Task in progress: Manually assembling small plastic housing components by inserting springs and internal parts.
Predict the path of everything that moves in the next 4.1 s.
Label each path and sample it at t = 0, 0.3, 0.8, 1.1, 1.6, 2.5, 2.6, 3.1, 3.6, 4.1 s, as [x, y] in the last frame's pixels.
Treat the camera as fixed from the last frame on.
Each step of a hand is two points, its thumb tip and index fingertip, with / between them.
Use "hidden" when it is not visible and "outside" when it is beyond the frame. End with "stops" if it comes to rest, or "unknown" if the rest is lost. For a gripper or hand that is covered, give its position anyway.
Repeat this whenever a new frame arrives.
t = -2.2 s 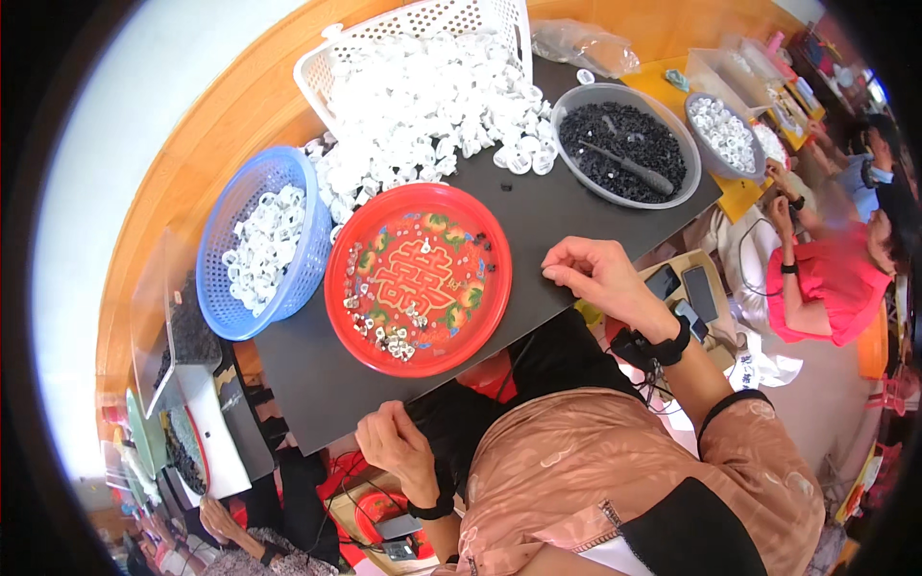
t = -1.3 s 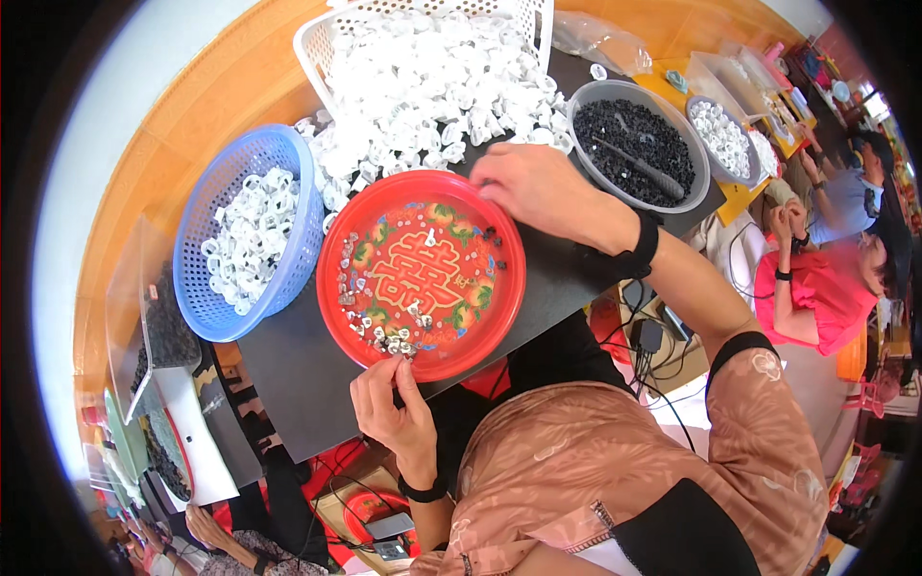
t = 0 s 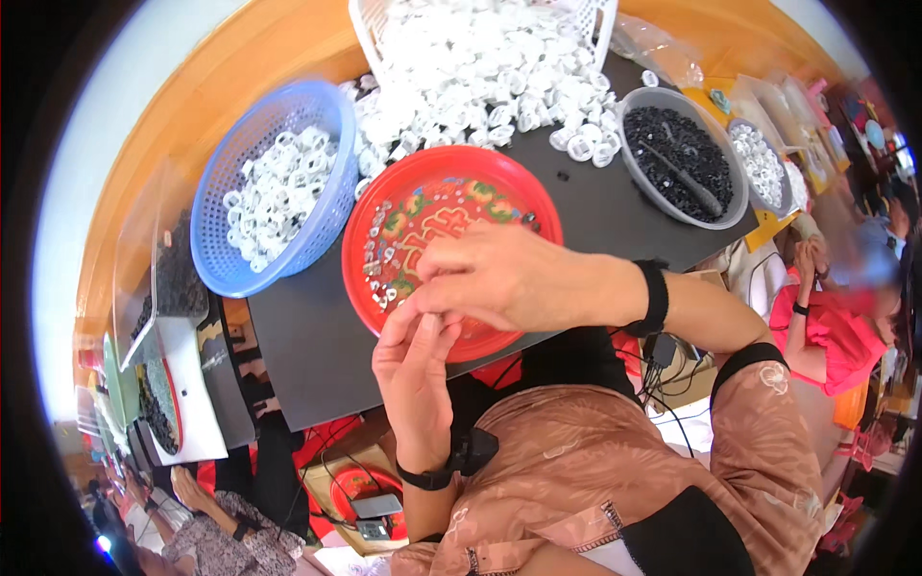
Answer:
handful of white plastic housings: hidden hidden [480, 120] [472, 115] [479, 113] [454, 218] stops
handful of white plastic housings: hidden hidden hidden hidden hidden hidden [477, 126] [467, 116] [457, 161] [472, 173]
left hand: [422, 319]/[422, 292] [461, 293]/[454, 274] [494, 304]/[494, 287] [500, 319]/[497, 301] [485, 324]/[483, 308] [475, 324]/[473, 308] stops
right hand: [454, 311]/[434, 311] [498, 142]/[476, 106] [478, 145]/[455, 122] [482, 134]/[458, 114] [476, 132]/[463, 112] [507, 157]/[460, 127] [498, 153]/[451, 129] [479, 131]/[469, 125] [453, 177]/[448, 164] [510, 162]/[506, 158]

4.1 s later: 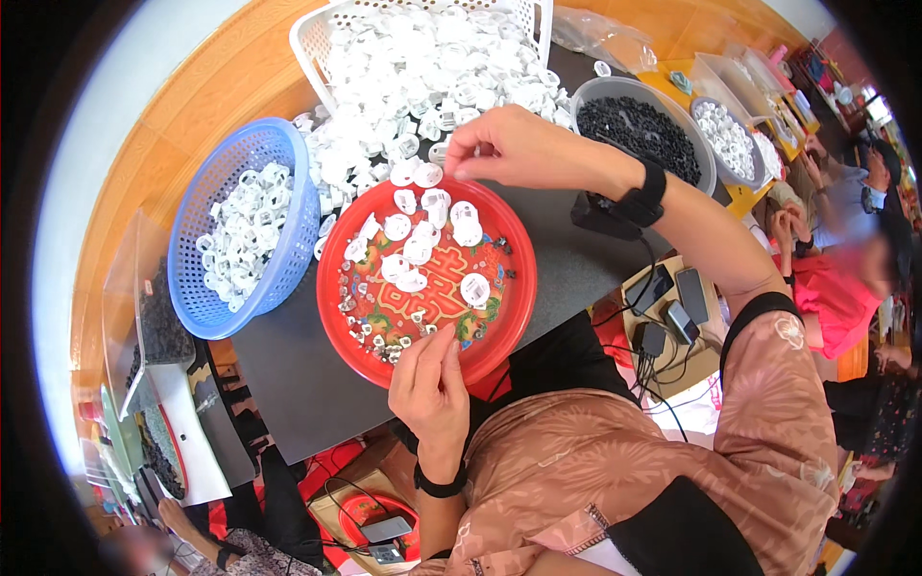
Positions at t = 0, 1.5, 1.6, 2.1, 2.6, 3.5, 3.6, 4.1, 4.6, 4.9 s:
round white plastic housing: [475, 289] [450, 306] [453, 302] [454, 295] [444, 304] [455, 328] [449, 334] [440, 327] [431, 312] [425, 312]
small metal clip: hidden hidden hidden hidden hidden [442, 317] [441, 314] [422, 301] [433, 315] [431, 316]
left hand: [450, 342]/[446, 328] [439, 312]/[431, 288] [435, 314]/[431, 289] [436, 318]/[426, 284] [429, 324]/[417, 287] [433, 326]/[432, 303] [427, 325]/[429, 310] [413, 327]/[413, 307] [414, 322]/[413, 287] [409, 323]/[411, 287]
right hand: [462, 176]/[458, 172] [477, 302]/[464, 287] [480, 297]/[464, 281] [474, 283]/[460, 270] [461, 295]/[442, 285] [456, 309]/[445, 307] [452, 315]/[444, 312] [444, 308]/[446, 302] [458, 320]/[454, 311] [452, 323]/[445, 317]

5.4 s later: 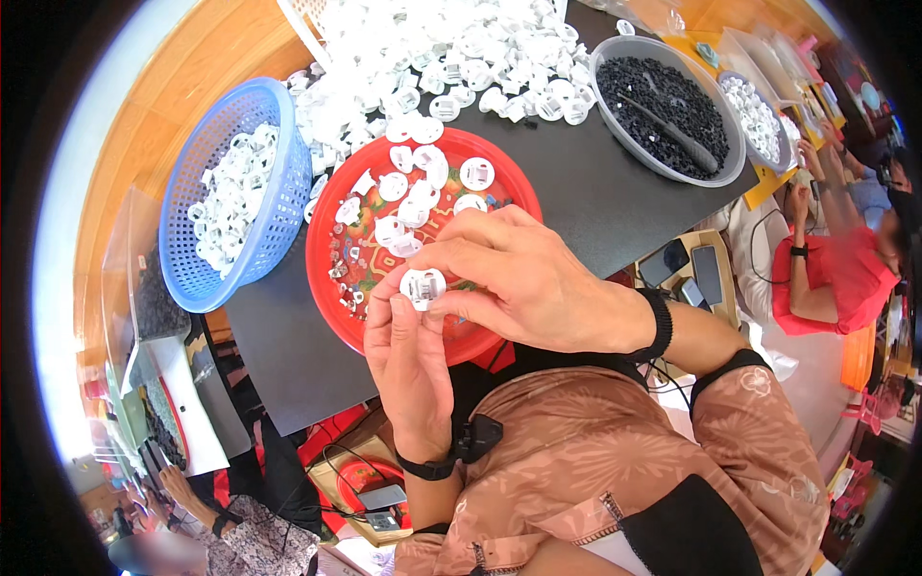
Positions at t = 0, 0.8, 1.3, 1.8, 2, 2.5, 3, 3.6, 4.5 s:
round white plastic housing: [422, 288] [416, 281] [413, 285] [402, 291] [384, 293] [372, 302] [373, 298] [388, 272] hidden
left hand: [394, 298]/[400, 258] [407, 289]/[401, 257] [410, 290]/[400, 261] [403, 298]/[394, 267] [372, 301]/[365, 279] [363, 312]/[353, 289] [359, 308]/[355, 280] [380, 270]/[377, 245] [286, 73]/[304, 75]
right hand: [448, 307]/[424, 266] [442, 296]/[415, 256] [445, 303]/[416, 263] [443, 293]/[413, 273] [442, 276]/[427, 262] [488, 305]/[481, 298] [510, 225]/[520, 218] [473, 228]/[486, 219] [335, 45]/[335, 40]

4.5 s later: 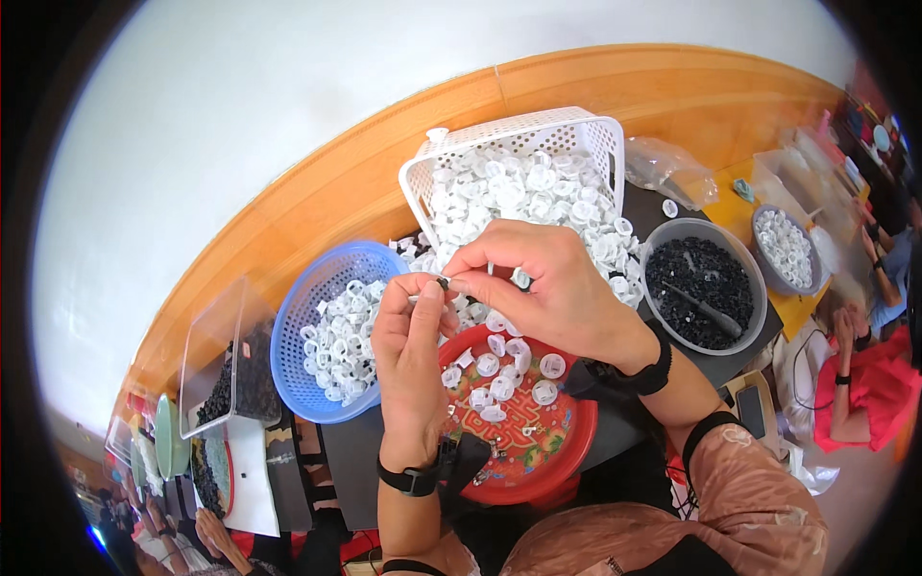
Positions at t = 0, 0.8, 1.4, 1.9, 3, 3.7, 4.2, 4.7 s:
small black plastic insert: [444, 282] [452, 263] [459, 264] [443, 265] [451, 259] hidden hidden hidden
left hand: [426, 286]/[438, 289] [437, 269]/[448, 263] [444, 267]/[460, 274] [429, 270]/[441, 276] [435, 277]/[442, 232] [442, 285]/[426, 242] [460, 285]/[457, 243] [302, 279]/[362, 245]
right hand: [465, 283]/[464, 277] [471, 261]/[471, 252] [476, 263]/[470, 255] [467, 264]/[473, 261] [470, 271]/[485, 259] [465, 270]/[474, 261] [480, 272]/[481, 266] [501, 273]/[498, 263]

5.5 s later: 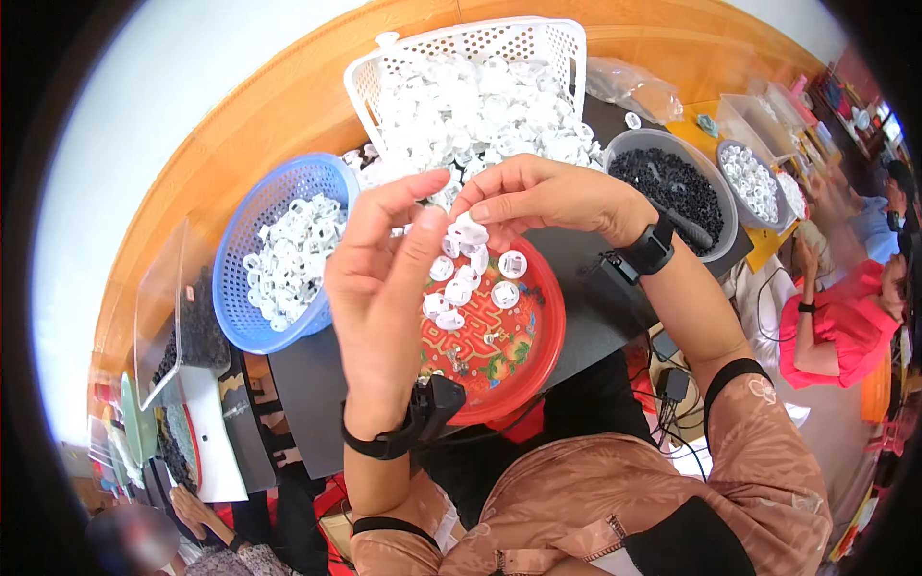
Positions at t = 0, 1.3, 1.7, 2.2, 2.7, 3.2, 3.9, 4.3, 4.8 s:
round white plastic housing: [470, 226] [413, 391] [434, 385] [427, 378] [443, 350] [445, 349] [442, 369] [442, 373] [446, 364]
left hand: [431, 214]/[431, 181] [409, 379]/[411, 361] [445, 358]/[441, 357] [426, 358]/[429, 345] [423, 358]/[425, 317] [422, 356]/[426, 321] [390, 355]/[442, 345] [393, 349]/[444, 352] [398, 342]/[445, 347]
right hand: [470, 215]/[453, 227] [450, 337]/[453, 333] [452, 350]/[455, 348] [450, 352]/[458, 344] [461, 343]/[471, 334] [469, 335]/[480, 325] [465, 370]/[466, 362] [470, 384]/[475, 376] [465, 349]/[464, 339]

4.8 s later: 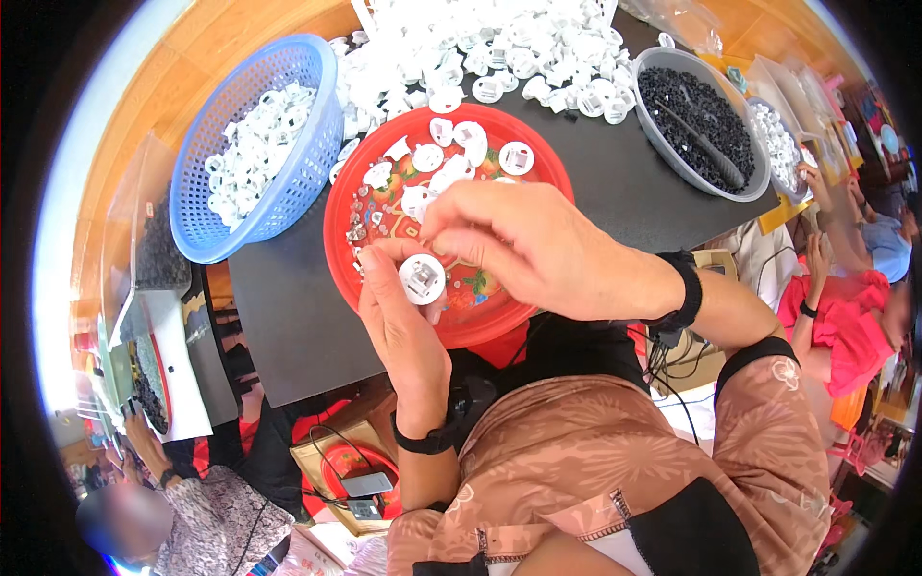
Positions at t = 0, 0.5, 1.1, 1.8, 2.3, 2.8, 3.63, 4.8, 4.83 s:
round white plastic housing: [421, 278] [404, 271] [430, 269] [447, 285] [450, 280] [448, 279] [440, 259] stops
small metal clip: hidden [473, 263] [469, 249] [435, 258] [428, 250] [432, 248] [441, 255] hidden hidden
left hand: [361, 248]/[422, 256] [405, 242]/[401, 252] [460, 275]/[459, 249] [424, 268]/[430, 252] [419, 257]/[432, 227] [423, 260]/[442, 236] [407, 268]/[432, 234] [392, 251]/[433, 227] [392, 252]/[434, 227]
right hand: [446, 259]/[445, 246] [461, 200]/[427, 247] [473, 177]/[430, 228] [462, 264]/[444, 248] [465, 254]/[459, 241] [466, 256]/[462, 240] [464, 258]/[464, 248] [476, 273]/[450, 256] [476, 273]/[451, 256]

